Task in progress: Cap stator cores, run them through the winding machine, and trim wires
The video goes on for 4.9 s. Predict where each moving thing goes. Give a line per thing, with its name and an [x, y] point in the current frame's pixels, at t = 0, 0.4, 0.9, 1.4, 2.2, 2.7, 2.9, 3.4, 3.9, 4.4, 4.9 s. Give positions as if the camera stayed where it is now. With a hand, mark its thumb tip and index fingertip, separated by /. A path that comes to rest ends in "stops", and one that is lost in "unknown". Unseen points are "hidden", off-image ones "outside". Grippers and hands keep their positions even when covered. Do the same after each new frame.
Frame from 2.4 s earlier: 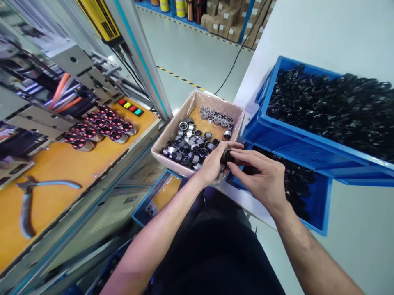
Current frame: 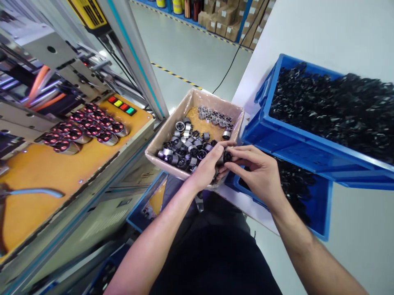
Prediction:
silver stator core: [222, 157] [222, 161] [191, 135] hidden hidden hidden hidden hidden hidden hidden hidden
silver stator core: [215, 176] [217, 170] [220, 162] [222, 154] [225, 160] [226, 160] [224, 158] [230, 153] [223, 158] [227, 160] [192, 123]
black plastic end cap: [227, 156] [225, 160] [194, 133] hidden hidden hidden hidden hidden hidden hidden hidden
left hand: [225, 143]/[237, 146] [225, 147]/[238, 151] [204, 148]/[201, 128] [224, 137]/[229, 155] [228, 143]/[240, 152] [230, 145]/[235, 162] [227, 145]/[229, 162] [237, 141]/[232, 150] [227, 141]/[237, 152] [231, 144]/[240, 154] [200, 129]/[196, 119]
right hand: [225, 164]/[226, 151] [223, 166]/[223, 154] [255, 179]/[256, 171] [269, 166]/[269, 165] [226, 166]/[228, 158] [250, 164]/[250, 157] [346, 135]/[335, 129] [366, 115]/[345, 111] [233, 158]/[230, 155] [229, 166]/[229, 155] [257, 177]/[255, 173]

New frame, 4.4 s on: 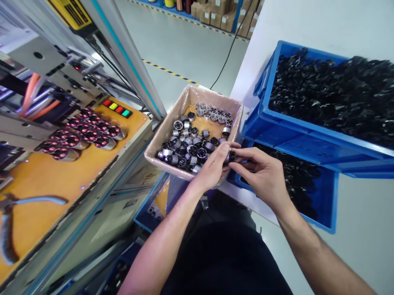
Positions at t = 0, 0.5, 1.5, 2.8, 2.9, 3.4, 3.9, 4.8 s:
silver stator core: [227, 157] [190, 120] hidden hidden hidden hidden hidden hidden
silver stator core: hidden hidden [210, 131] [226, 157] [227, 157] [229, 147] [225, 153] [227, 158]
silver stator core: hidden hidden hidden hidden hidden [223, 162] [222, 171] [224, 174]
black plastic end cap: hidden hidden hidden hidden hidden hidden [237, 148] [231, 155]
left hand: [231, 141]/[240, 150] [198, 127]/[194, 116] [214, 109]/[213, 111] [224, 142]/[231, 158] [229, 142]/[234, 161] [231, 137]/[235, 143] [226, 136]/[240, 143] [228, 139]/[245, 143]
right hand: [230, 163]/[229, 152] [259, 172]/[258, 168] [269, 166]/[262, 160] [302, 107]/[298, 102] [294, 108]/[289, 103] [294, 108]/[290, 106] [239, 161]/[243, 156] [228, 162]/[230, 152]

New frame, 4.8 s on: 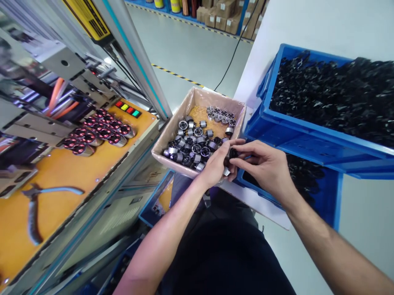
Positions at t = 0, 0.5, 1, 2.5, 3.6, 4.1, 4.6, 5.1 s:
silver stator core: [229, 156] [234, 172] [212, 147] hidden hidden hidden hidden hidden
silver stator core: [226, 171] hidden hidden [228, 154] [223, 150] [220, 148] [221, 146] [225, 153]
black plastic end cap: [233, 153] [236, 169] hidden hidden hidden hidden hidden hidden
left hand: [230, 137]/[246, 142] [237, 153]/[243, 146] [215, 153]/[215, 143] [230, 139]/[243, 141] [232, 137]/[235, 155] [238, 148]/[228, 150] [236, 149]/[228, 149] [235, 139]/[231, 150]
right hand: [230, 159]/[232, 150] [232, 178]/[233, 163] [252, 165]/[252, 154] [233, 157]/[231, 150] [285, 102]/[286, 98] [292, 99]/[292, 101] [291, 107]/[288, 103] [305, 94]/[299, 88]

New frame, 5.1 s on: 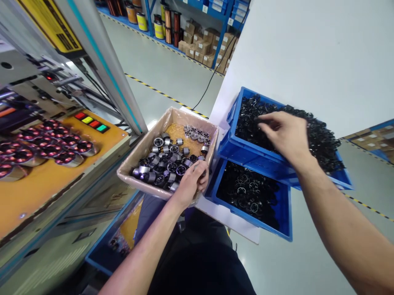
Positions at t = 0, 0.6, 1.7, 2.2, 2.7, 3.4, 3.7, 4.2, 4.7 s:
silver stator core: hidden hidden hidden hidden [196, 164] [203, 174] [205, 174] [205, 177] [208, 168]
black plastic end cap: [259, 121] [207, 172] hidden hidden hidden hidden hidden hidden hidden
left hand: [210, 161]/[206, 171] [203, 159]/[215, 166] [182, 141]/[180, 132] [190, 138]/[189, 128] [210, 146]/[204, 146] [199, 156]/[214, 165] [204, 161]/[219, 163] [203, 165]/[212, 180] [209, 158]/[214, 163]
right hand: [261, 126]/[256, 121] [209, 174]/[207, 168] [235, 186]/[233, 184] [228, 192]/[228, 187] [234, 189]/[239, 188] [208, 178]/[207, 173] [206, 180]/[206, 175] [250, 130]/[248, 124] [250, 130]/[248, 118]

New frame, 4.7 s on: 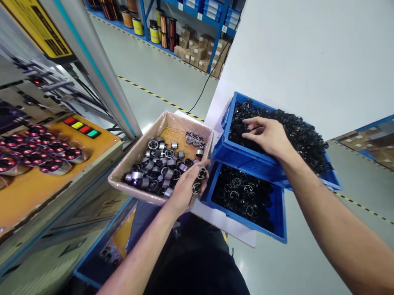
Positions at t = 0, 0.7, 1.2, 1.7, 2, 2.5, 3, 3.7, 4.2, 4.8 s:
silver stator core: [201, 173] [198, 179] [201, 182] [150, 161] hidden hidden hidden hidden hidden hidden
silver stator core: [196, 188] [196, 195] [198, 198] [193, 180] [191, 170] [196, 178] [197, 182] [191, 181] [195, 178] [196, 180]
black plastic end cap: [244, 128] [202, 178] [204, 182] hidden hidden hidden hidden hidden hidden hidden
black plastic end cap: hidden hidden hidden hidden hidden [217, 187] [199, 181] hidden hidden hidden
black plastic end cap: hidden hidden hidden hidden hidden hidden hidden hidden [218, 167] [199, 178]
left hand: [202, 163]/[208, 168] [197, 165]/[212, 169] [202, 169]/[215, 174] [167, 170]/[160, 152] [188, 156]/[194, 163] [196, 161]/[203, 175] [199, 165]/[212, 173] [203, 168]/[203, 185] [199, 162]/[202, 174] [197, 163]/[208, 172]
right hand: [242, 134]/[240, 123] [199, 188]/[201, 174] [203, 189]/[201, 179] [227, 194]/[226, 190] [227, 192]/[227, 191] [214, 194]/[218, 190] [199, 187]/[199, 181] [238, 135]/[242, 138] [217, 172]/[220, 164] [199, 184]/[198, 173]

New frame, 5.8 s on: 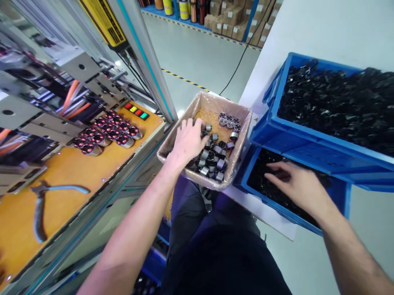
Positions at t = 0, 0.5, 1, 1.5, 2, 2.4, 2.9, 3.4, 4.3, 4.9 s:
silver stator core: hidden hidden hidden [229, 138] [235, 157] [235, 161] [232, 159] [232, 154] [228, 153] [232, 158]
silver stator core: hidden hidden hidden [228, 153] [230, 170] [230, 169] [229, 168] [228, 167] [226, 170] [228, 171]
black plastic end cap: hidden hidden hidden [267, 164] [238, 157] [238, 160] hidden hidden hidden hidden
black plastic end cap: hidden hidden hidden hidden hidden hidden hidden [310, 106] [234, 153] [237, 156]
left hand: [209, 135]/[206, 127] [222, 125]/[220, 114] unknown
right hand: [261, 173]/[261, 168] [254, 179]/[254, 177] [264, 171]/[265, 167] [268, 165]/[267, 162] [246, 160]/[243, 160] [237, 167]/[235, 161] [299, 113]/[299, 112] [311, 109]/[307, 108] [233, 161]/[235, 160] [236, 163]/[236, 153]

